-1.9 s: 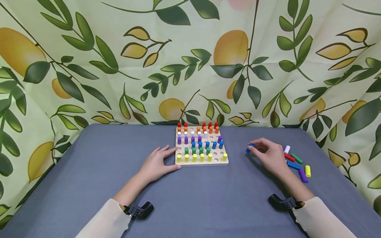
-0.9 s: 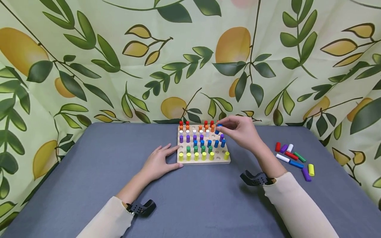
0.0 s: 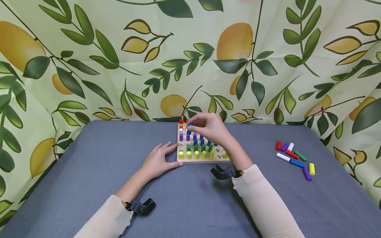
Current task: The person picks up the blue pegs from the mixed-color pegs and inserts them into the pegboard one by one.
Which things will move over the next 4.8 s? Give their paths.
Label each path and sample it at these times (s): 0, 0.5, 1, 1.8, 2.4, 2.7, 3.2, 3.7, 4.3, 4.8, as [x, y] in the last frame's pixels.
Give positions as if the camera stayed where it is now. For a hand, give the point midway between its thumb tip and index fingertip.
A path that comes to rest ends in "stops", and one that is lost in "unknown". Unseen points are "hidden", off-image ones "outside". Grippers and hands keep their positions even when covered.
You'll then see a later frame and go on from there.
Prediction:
blue peg: [189, 130] [189, 136] [189, 138] stops
right hand: [189, 127] [189, 134] [188, 137] [186, 142] [187, 144] [187, 144] [188, 143] [196, 134] [228, 136] [265, 148]

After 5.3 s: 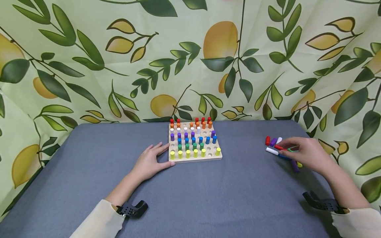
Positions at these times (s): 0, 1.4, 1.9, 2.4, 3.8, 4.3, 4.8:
blue peg: [285, 157] [284, 156] [285, 150] [269, 139] [181, 117] [170, 119] [175, 124]
right hand: [283, 151] [285, 158] [287, 153] [270, 142] [179, 118] [168, 121] [172, 123]

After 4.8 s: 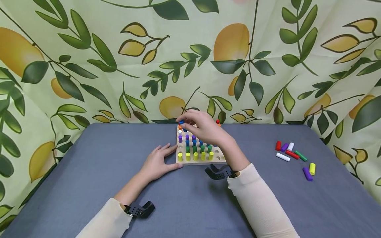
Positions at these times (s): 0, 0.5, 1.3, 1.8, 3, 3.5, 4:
blue peg: [183, 126] [183, 129] [178, 139] [179, 143] stops
right hand: [180, 125] [180, 128] [177, 137] [178, 141] [178, 144] [178, 145] [177, 141]

